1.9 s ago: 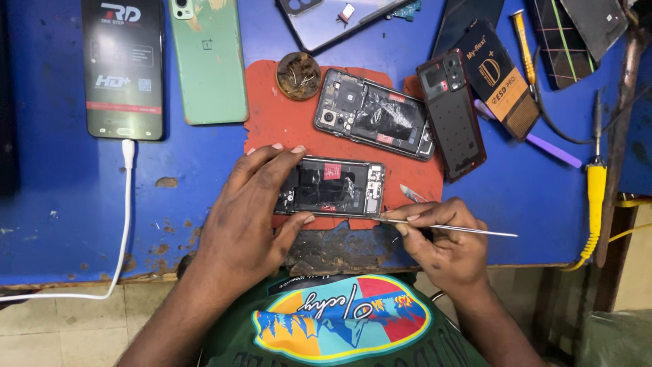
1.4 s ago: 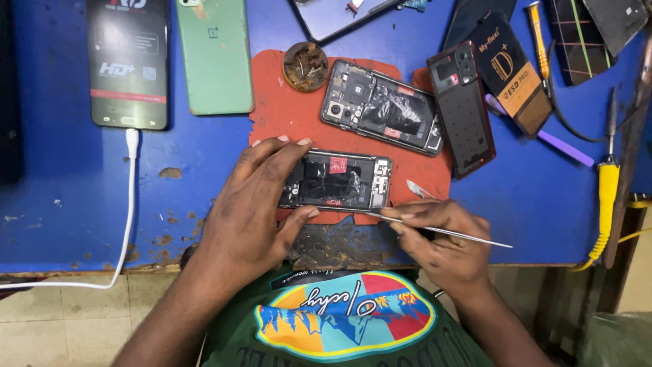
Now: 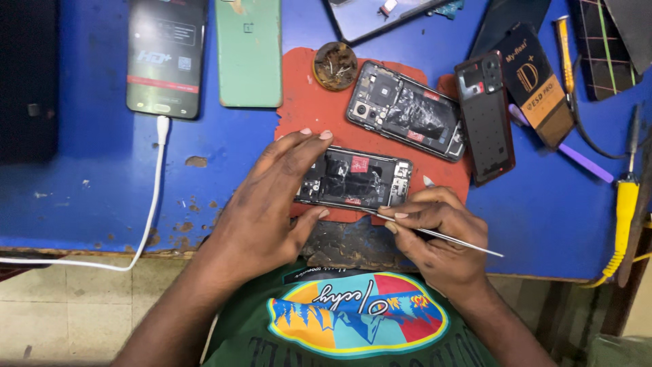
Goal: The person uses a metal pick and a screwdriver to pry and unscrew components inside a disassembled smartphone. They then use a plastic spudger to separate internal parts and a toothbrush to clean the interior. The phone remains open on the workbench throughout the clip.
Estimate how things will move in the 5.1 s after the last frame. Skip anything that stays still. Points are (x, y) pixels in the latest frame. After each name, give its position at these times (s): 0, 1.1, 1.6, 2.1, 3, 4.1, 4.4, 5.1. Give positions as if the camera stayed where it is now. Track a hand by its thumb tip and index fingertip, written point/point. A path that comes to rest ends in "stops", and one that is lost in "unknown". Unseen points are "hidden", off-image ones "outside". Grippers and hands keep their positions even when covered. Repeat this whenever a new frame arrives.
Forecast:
metal tweezers: (433, 233) (397, 233) (426, 237) (446, 241) (456, 236) (468, 234) (469, 248) (414, 285)
left hand: (322, 214)/(325, 136) (293, 212)/(291, 136) (291, 211)/(292, 136) (293, 210)/(292, 135) (296, 206)/(294, 133) (295, 206)/(299, 137) (295, 207)/(300, 137) (327, 211)/(336, 139)
right hand: (392, 224)/(403, 221) (352, 222)/(366, 218) (375, 223)/(388, 222) (393, 222)/(408, 225) (403, 224)/(419, 221) (422, 211)/(441, 212) (418, 228)/(439, 228) (397, 243)/(401, 233)

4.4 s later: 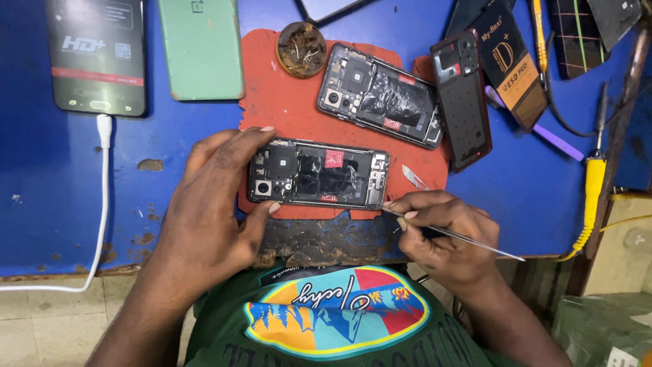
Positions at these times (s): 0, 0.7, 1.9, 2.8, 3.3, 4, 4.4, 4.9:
opened smartphone with silver bottom plate: (319, 174) (325, 170) (331, 164) (331, 162) (331, 165) (327, 170) (322, 173) (322, 173)
metal tweezers: (452, 234) (399, 277) (394, 251) (395, 237) (402, 240) (428, 207) (448, 170) (433, 174)
left hand: (270, 205)/(268, 130) (305, 207)/(308, 129) (313, 202)/(305, 122) (315, 204)/(306, 124) (312, 207)/(305, 128) (308, 208)/(298, 131) (297, 210)/(296, 130) (295, 212)/(296, 135)
right hand: (400, 217)/(422, 216) (380, 233)/(384, 224) (383, 211)/(391, 212) (387, 203)/(391, 200) (388, 193)/(395, 196) (397, 175)/(404, 170) (404, 164)/(413, 162) (381, 166)/(393, 163)

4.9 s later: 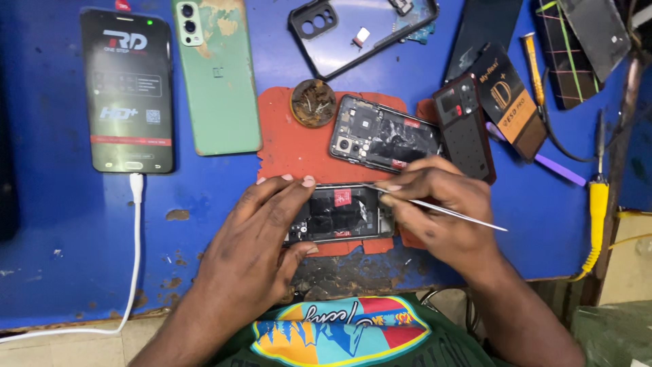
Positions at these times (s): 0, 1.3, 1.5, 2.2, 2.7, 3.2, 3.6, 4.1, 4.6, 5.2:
metal tweezers: (438, 208) (443, 212) (405, 214) (423, 223) (440, 224) (454, 230) (450, 237) (445, 258) (454, 238) (454, 233)
left hand: (309, 249)/(309, 179) (315, 248)/(302, 178) (313, 247)/(301, 174) (313, 247)/(299, 175) (313, 247)/(299, 175) (316, 243)/(298, 172) (316, 246)/(301, 173) (317, 242)/(300, 169) stops
right hand: (389, 201)/(400, 198) (388, 191)/(403, 194) (368, 203)/(382, 203) (380, 198)/(394, 201) (395, 200)/(414, 203) (419, 203)/(435, 208) (414, 204)/(431, 208) (410, 219)/(428, 228) (413, 210)/(427, 210) (412, 209)/(426, 207)

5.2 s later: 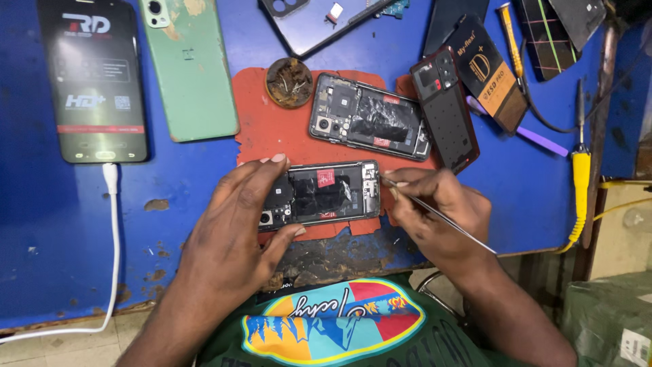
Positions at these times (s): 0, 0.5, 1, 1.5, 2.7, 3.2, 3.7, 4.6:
metal tweezers: (438, 214) (439, 244) (433, 256) (523, 194) (505, 158) stops
red rotary tool with thin metal shaft: hidden hidden hidden hidden hidden hidden outside (383, 292)
left hand: (300, 232)/(276, 155) (300, 232)/(276, 155) (301, 231)/(275, 152) (298, 235)/(282, 164) outside outside outside (302, 308)/(290, 304)
right hand: (396, 194)/(409, 190) (393, 213)/(413, 212) (389, 219)/(411, 222) (481, 199)/(505, 186) (463, 209)/(466, 209) (453, 217)/(456, 217) (446, 221)/(453, 227) (398, 321)/(367, 266)

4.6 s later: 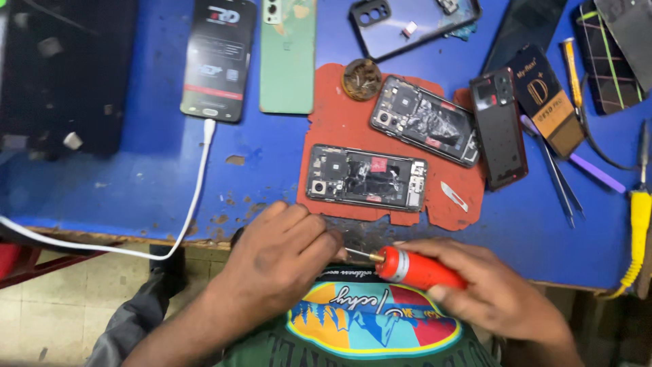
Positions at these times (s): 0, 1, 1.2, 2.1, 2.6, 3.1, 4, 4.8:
opened smartphone with silver bottom plate: (367, 178) (370, 193) (369, 197) (362, 196) (362, 200) (361, 200) (358, 199) (369, 199)
red rotary tool with thin metal shaft: (413, 269) (448, 189) (441, 185) (454, 189) (473, 194) (468, 191) (503, 199) (487, 229)
left hand: (343, 253)/(334, 247) (360, 227)/(374, 198) (362, 226)/(375, 187) (381, 227)/(386, 181) (367, 228)/(381, 197) (367, 227)/(381, 196) (363, 223)/(383, 189) (387, 216)/(380, 169)
right hand: (421, 297)/(402, 243) (434, 207)/(452, 168) (429, 204)/(443, 163) (450, 207)/(456, 167) (465, 209)/(479, 172) (463, 206)/(473, 170) (496, 214)/(509, 176) (469, 236)/(492, 205)

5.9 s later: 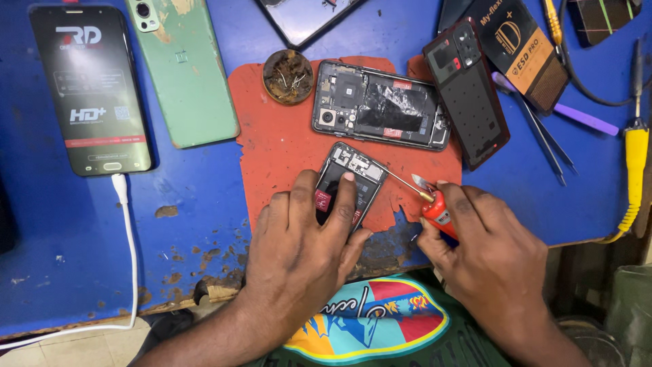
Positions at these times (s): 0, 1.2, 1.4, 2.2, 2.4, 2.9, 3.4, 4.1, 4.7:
red rotary tool with thin metal shaft: (440, 212) (427, 191) (429, 185) (443, 207) (432, 206) (445, 216) (450, 221) (426, 204) (490, 202)
left hand: (363, 236)/(346, 180) (359, 238)/(343, 182) (358, 237)/(343, 182) (355, 234)/(342, 180) (357, 233)/(344, 179) (358, 232)/(346, 177) (359, 230)/(345, 175) (358, 235)/(344, 178) (392, 235)/(404, 179)
right hand: (424, 223)/(446, 185) (414, 207)/(433, 163) (421, 203)/(433, 152) (423, 215)/(444, 177) (412, 219)/(435, 180) (425, 227)/(449, 189) (432, 231)/(456, 194) (410, 217)/(434, 178) (537, 190)/(467, 157)

